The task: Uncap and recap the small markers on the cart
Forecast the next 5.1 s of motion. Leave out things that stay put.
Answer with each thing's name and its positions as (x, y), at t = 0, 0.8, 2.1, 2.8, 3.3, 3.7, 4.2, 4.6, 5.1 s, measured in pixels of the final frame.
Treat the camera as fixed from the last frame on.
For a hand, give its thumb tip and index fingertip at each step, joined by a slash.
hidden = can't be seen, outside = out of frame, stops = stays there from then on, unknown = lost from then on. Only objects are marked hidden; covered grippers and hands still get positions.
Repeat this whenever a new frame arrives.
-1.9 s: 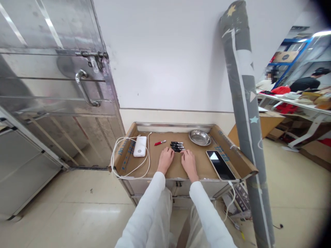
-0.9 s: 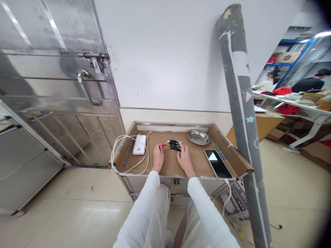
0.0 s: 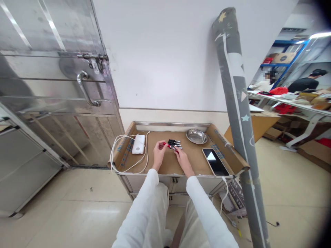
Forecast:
left hand: (166, 144)/(165, 142) (170, 152)/(172, 151) (160, 148)/(160, 145) (161, 149)/(160, 144) (161, 149)/(160, 144) (161, 149)/(161, 144) (169, 152)/(171, 151) (170, 151)/(170, 151) (168, 149)/(169, 148)
right hand: (176, 152)/(173, 147) (175, 152)/(173, 147) (184, 149)/(182, 148) (184, 151)/(181, 150) (184, 151)/(181, 150) (184, 152)/(181, 149) (182, 154)/(177, 152) (178, 154)/(177, 153) (175, 153)/(176, 153)

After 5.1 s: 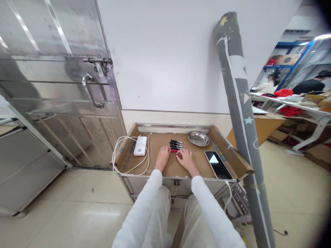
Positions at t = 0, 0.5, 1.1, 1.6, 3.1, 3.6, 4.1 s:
small red marker: (175, 151) (176, 151) (176, 151) (177, 150) (160, 148) stops
left hand: (170, 150)/(171, 150) (173, 153)/(176, 153) (173, 153)/(176, 153) (174, 155)/(178, 150) (161, 150)/(164, 148) (173, 151)/(174, 151) (174, 151)/(175, 151)

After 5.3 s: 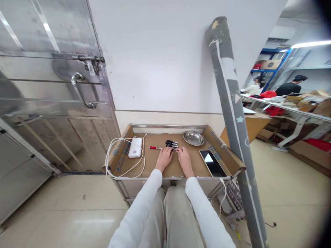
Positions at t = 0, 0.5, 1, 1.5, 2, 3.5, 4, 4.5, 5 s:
small black marker: (174, 149) (174, 150) (173, 151) (163, 151) (154, 151) stops
left hand: (172, 153)/(174, 149) (171, 153)/(171, 152) (171, 153)/(171, 151) (161, 151)/(162, 149) (162, 153)/(162, 150) (169, 150)/(170, 151) (170, 151)/(171, 151) (170, 151)/(170, 152) (169, 151)/(171, 145)
right hand: (179, 151)/(176, 150) (180, 152)/(177, 151) (180, 152)/(177, 150) (175, 155)/(172, 147) (172, 153)/(170, 148) (176, 152)/(172, 151) (177, 152)/(173, 152) (176, 152)/(172, 151) (176, 151)/(175, 151)

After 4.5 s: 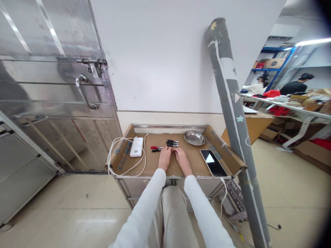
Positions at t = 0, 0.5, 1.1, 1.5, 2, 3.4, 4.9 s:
small black marker: (173, 149) (174, 149) (174, 151) (174, 149) (173, 151) (155, 155) (157, 154)
left hand: (171, 151)/(171, 151) (169, 151)/(171, 145) (174, 154)/(173, 153) (170, 152)/(171, 151) (168, 153)/(171, 150) (162, 152)/(161, 150) (172, 154)/(175, 150)

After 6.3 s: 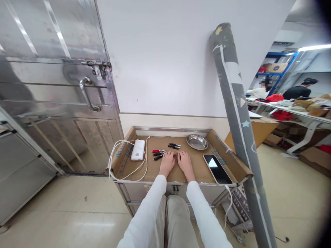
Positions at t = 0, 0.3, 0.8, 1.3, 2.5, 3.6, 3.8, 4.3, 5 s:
left hand: (172, 157)/(174, 156) (172, 157)/(174, 156) (172, 158)/(174, 156) (170, 156)/(170, 151) (167, 155)/(166, 151) (167, 156)/(165, 150) (170, 156)/(169, 151) (172, 154)/(172, 149) (172, 154)/(171, 148)

